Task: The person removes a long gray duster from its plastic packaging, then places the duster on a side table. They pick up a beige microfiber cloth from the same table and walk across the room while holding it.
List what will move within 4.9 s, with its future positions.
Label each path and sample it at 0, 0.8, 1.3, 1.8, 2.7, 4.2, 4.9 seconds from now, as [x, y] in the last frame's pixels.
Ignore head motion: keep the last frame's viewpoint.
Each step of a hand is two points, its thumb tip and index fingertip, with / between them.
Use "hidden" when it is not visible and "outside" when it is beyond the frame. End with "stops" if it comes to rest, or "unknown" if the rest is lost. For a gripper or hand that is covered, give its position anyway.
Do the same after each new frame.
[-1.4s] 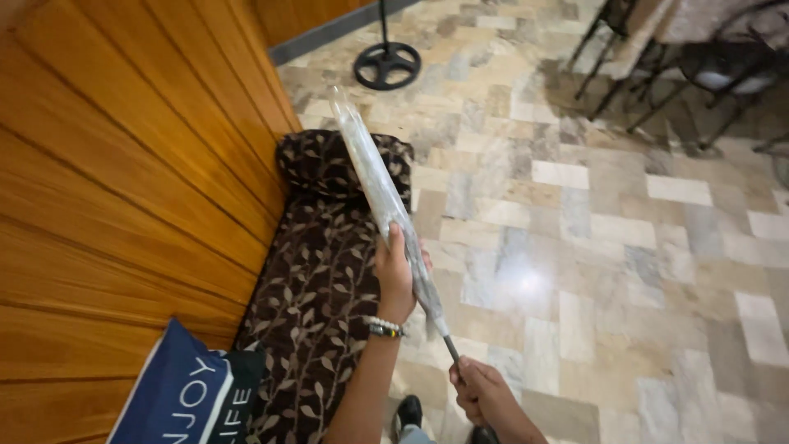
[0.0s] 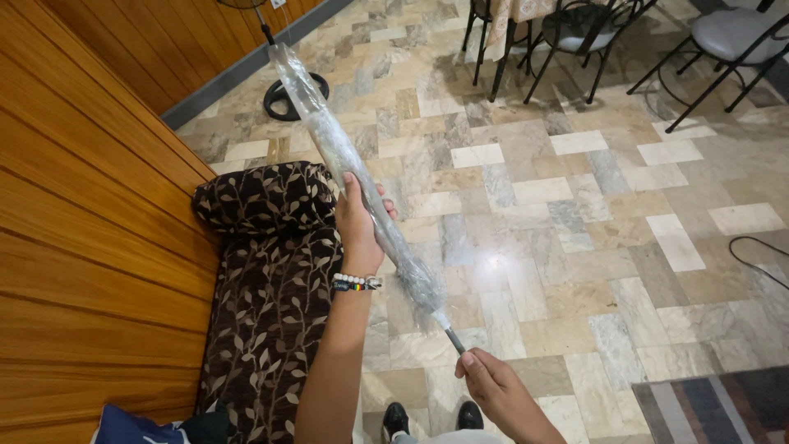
long gray duster: [401, 253] [398, 259] [397, 262] [398, 261] [402, 260] [423, 266] [424, 258]
clear plastic sleeve: [345, 166] [337, 167] [329, 160] [325, 151] [324, 131] [350, 129] [364, 133]
left hand: [346, 175]/[367, 182] [334, 178]/[361, 180] [329, 174]/[355, 175] [324, 167]/[354, 171] [327, 152]/[352, 151] [360, 163]/[387, 160] [381, 174]/[403, 173]
right hand: [470, 354]/[459, 380] [471, 360]/[460, 389] [469, 362]/[460, 390] [472, 365]/[461, 392] [475, 365]/[465, 392] [493, 374]/[487, 401] [492, 366]/[485, 392]

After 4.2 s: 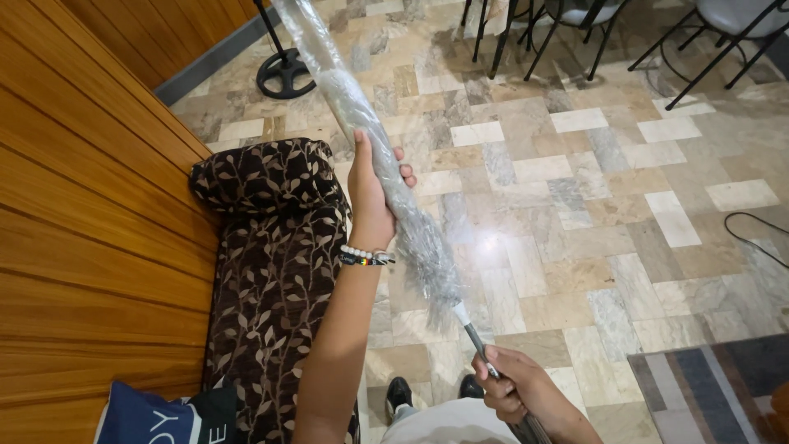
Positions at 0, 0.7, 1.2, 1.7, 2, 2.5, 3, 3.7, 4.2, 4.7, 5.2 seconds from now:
long gray duster: [422, 241] [423, 232] [424, 234] [427, 235] [426, 234] [426, 235] [417, 235] [387, 231] [373, 225] [368, 228] [371, 236]
clear plastic sleeve: [348, 99] [362, 103] [365, 107] [367, 112] [368, 114] [367, 115] [351, 105] [289, 101] [254, 99] [249, 101] [234, 99]
left hand: [359, 134]/[386, 133] [380, 146]/[402, 146] [383, 157]/[407, 161] [388, 164]/[409, 166] [389, 167]/[412, 169] [389, 168]/[414, 168] [369, 152]/[394, 151] [317, 136]/[344, 139] [290, 138]/[313, 139] [286, 140]/[309, 147] [273, 134]/[300, 146]
right hand: [490, 346]/[484, 373] [490, 339]/[483, 363] [489, 339]/[484, 361] [489, 336]/[484, 363] [490, 336]/[485, 362] [489, 337]/[484, 363] [491, 332]/[464, 353] [509, 318]/[457, 332] [521, 326]/[480, 351] [508, 343]/[468, 364] [516, 352]/[481, 369]

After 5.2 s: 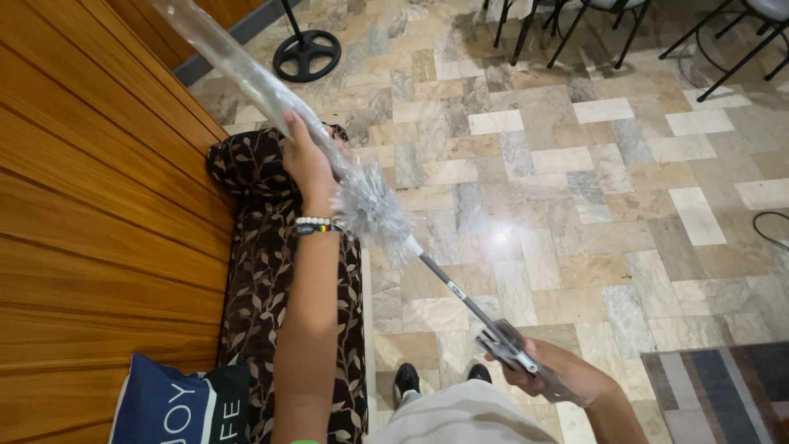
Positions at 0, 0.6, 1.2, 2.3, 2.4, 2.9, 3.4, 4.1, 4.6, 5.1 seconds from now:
long gray duster: [385, 218] [385, 228] [397, 233] [427, 263] [429, 266] [438, 271] [456, 278] [491, 247] [537, 197] [546, 166]
clear plastic sleeve: [250, 76] [228, 70] [220, 72] [275, 66] [269, 62] [232, 55] [193, 71] [272, 87] [368, 114] [406, 188]
left hand: [288, 112]/[315, 125] [249, 95]/[281, 103] [250, 98]/[283, 103] [307, 100]/[325, 98] [304, 98]/[322, 100] [274, 96]/[291, 91] [213, 91]/[245, 83] [313, 149]/[339, 137] [409, 239]/[397, 206] [449, 296]/[438, 272]
right hand: [528, 339]/[491, 355] [544, 348]/[506, 364] [550, 345]/[518, 354] [461, 312]/[459, 330] [464, 313]/[462, 330] [478, 323]/[477, 340] [496, 334]/[492, 350] [514, 309]/[506, 321] [535, 279]/[523, 287] [520, 247]/[510, 253]

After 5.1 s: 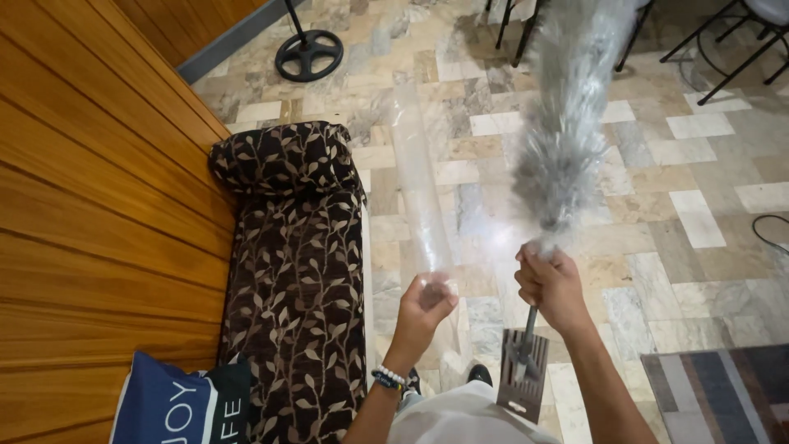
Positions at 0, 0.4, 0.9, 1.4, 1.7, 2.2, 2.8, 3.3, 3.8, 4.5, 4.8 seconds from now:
long gray duster: [557, 173] [599, 174] [566, 194] [551, 190] [567, 173] [635, 158] [766, 195] [759, 220] [747, 256] [739, 313] [576, 318]
clear plastic sleeve: [417, 191] [412, 195] [413, 186] [413, 184] [389, 195] [440, 258] [458, 295] [445, 326] [423, 280] [456, 263] [475, 241]
left hand: [459, 301]/[447, 276] [446, 303]/[439, 280] [452, 304]/[440, 275] [460, 305]/[444, 257] [444, 311]/[439, 268] [455, 312]/[448, 277] [461, 332]/[449, 289] [459, 344]/[445, 289] [435, 314]/[416, 307] [467, 285]/[444, 270] [471, 282]/[440, 277]
right hand: [530, 253]/[520, 258] [533, 265]/[527, 273] [515, 298]/[511, 282] [509, 277]/[502, 288] [540, 273]/[530, 258] [601, 221]/[561, 225] [773, 207]/[727, 204] outside/[781, 221] outside/[784, 237] [665, 290]/[638, 288] [576, 317]/[548, 350]

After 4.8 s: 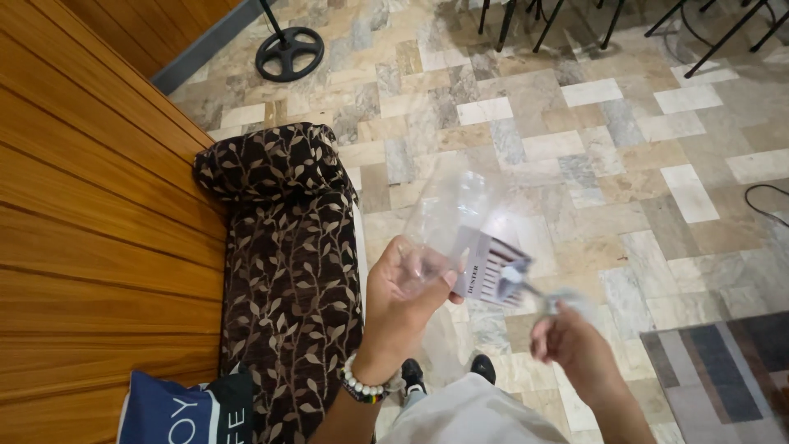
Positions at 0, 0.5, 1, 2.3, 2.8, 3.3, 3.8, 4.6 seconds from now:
long gray duster: [561, 308] [427, 293] [425, 290] [438, 319] [448, 272] [665, 245] [570, 229] [662, 196]
clear plastic sleeve: [450, 241] [411, 257] [399, 245] [405, 231] [380, 236] [365, 266] [353, 281] [356, 301]
left hand: [449, 282]/[417, 280] [412, 299]/[396, 294] [391, 290]/[373, 291] [414, 252]/[383, 276] [392, 256]/[365, 271] [367, 295]/[354, 245] [368, 296]/[356, 249] [448, 306]/[427, 253]
right hand: [565, 303]/[538, 338] [424, 324]/[422, 262] [404, 305]/[418, 265] [419, 305]/[416, 266] [440, 279]/[429, 265] [515, 239]/[501, 213] [524, 245]/[511, 224] [465, 277]/[471, 263]

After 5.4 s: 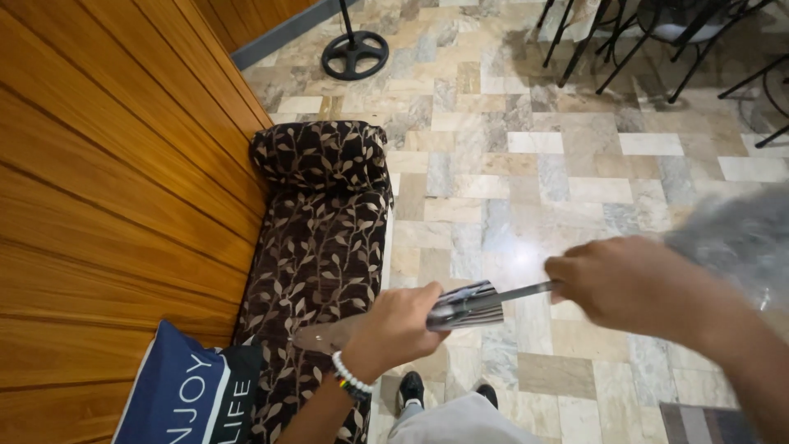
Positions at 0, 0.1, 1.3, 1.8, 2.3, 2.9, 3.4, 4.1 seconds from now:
long gray duster: [697, 253] [660, 248] [637, 228] [666, 214] [594, 167] [445, 45] [445, 58] [437, 66]
clear plastic sleeve: [376, 323] [377, 334] [406, 335] [422, 318] [451, 321] [454, 231] [465, 236] [459, 231]
left hand: [454, 312]/[436, 309] [473, 310]/[457, 306] [517, 330]/[495, 273] [461, 321]/[460, 294] [490, 289]/[492, 302] [465, 174]/[473, 192] [470, 153]/[482, 173] [513, 211]/[476, 140]
right hand: [565, 281]/[572, 287] [536, 285]/[533, 290] [518, 308]/[498, 294] [567, 270]/[553, 282] [514, 245]/[504, 250] [498, 256]/[464, 249] [481, 284]/[451, 278] [454, 267]/[449, 266]

